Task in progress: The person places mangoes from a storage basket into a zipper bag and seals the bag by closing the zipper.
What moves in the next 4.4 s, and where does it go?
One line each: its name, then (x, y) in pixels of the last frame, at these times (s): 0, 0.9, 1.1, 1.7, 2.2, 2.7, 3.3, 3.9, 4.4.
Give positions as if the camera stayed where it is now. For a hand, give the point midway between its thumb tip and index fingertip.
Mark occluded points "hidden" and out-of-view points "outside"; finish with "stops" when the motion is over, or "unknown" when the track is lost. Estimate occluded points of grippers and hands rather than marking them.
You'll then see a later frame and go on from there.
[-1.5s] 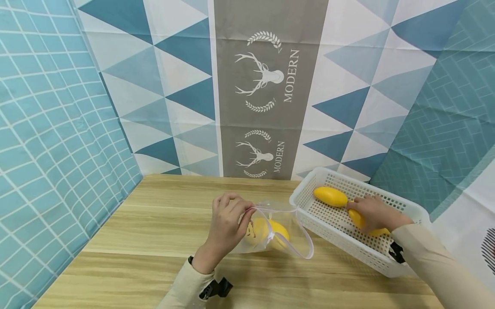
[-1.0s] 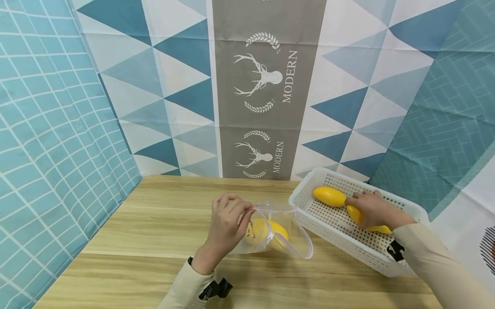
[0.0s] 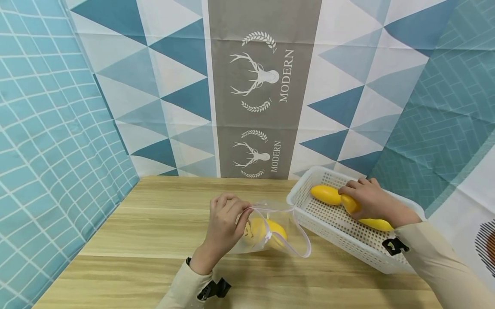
orange-yellow mango: (351, 204) (338, 203) (335, 204) (325, 210) (316, 217) (307, 224) (296, 228) (289, 234) (282, 237)
right hand: (343, 207) (329, 206) (325, 207) (313, 217) (304, 224) (293, 233) (284, 239) (277, 245) (271, 248)

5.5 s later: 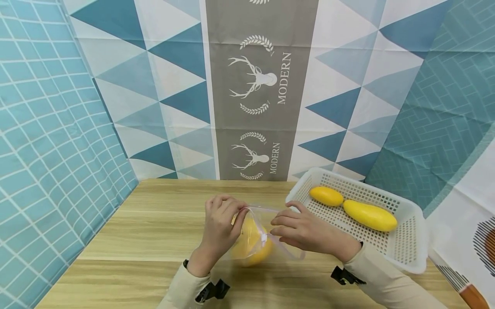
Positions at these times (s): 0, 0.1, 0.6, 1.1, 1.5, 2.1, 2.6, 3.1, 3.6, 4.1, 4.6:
right hand: (272, 239) (273, 239) (273, 238) (276, 234) (281, 226) (293, 206) (304, 193) (315, 187) (316, 185) (318, 187) (319, 190)

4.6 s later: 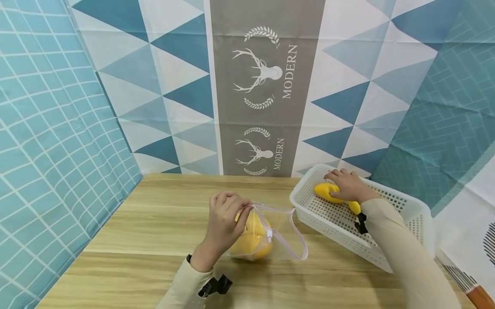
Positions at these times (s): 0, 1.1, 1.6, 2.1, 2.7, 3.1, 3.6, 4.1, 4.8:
right hand: (324, 187) (326, 193) (326, 195) (326, 195) (324, 196) (324, 197) (325, 195) (326, 193) (331, 191)

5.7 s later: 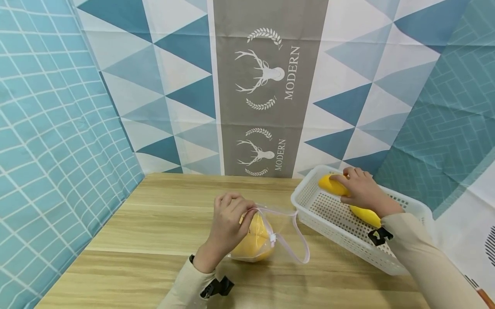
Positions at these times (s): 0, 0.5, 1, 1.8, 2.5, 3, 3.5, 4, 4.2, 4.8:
small golden mango: (335, 185) (334, 186) (331, 189) (323, 197) (309, 214) (299, 225) (292, 230) (286, 235) (285, 236) (281, 234)
right hand: (334, 190) (333, 192) (331, 195) (324, 205) (311, 226) (302, 236) (292, 242) (282, 248) (281, 248) (276, 245)

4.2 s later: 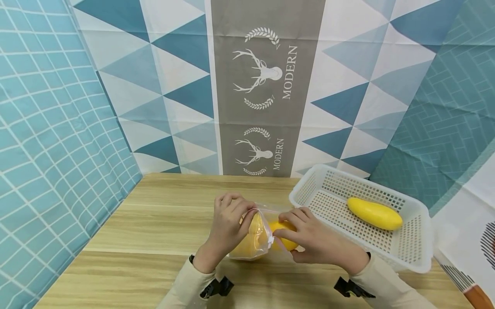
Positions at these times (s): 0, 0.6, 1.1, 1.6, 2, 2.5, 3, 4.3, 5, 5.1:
small golden mango: (284, 234) (280, 233) (273, 229) (268, 227) stops
right hand: (279, 247) (274, 244) (268, 239) (267, 237) (268, 238) (278, 232) (291, 219) (340, 188) (353, 193) (354, 194)

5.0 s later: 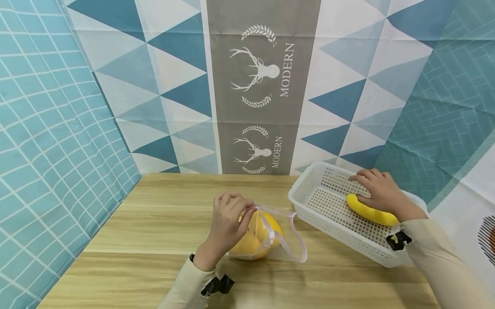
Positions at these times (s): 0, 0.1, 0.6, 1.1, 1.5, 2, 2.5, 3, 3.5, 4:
long yellow mango: (373, 210) (373, 210) (373, 210) (373, 210) (371, 209) (371, 209) (372, 210) (372, 207) (372, 203) (370, 196)
right hand: (352, 190) (353, 191) (360, 195) (363, 203) (366, 209) (369, 212) (370, 211) (369, 208) (370, 204) (370, 197)

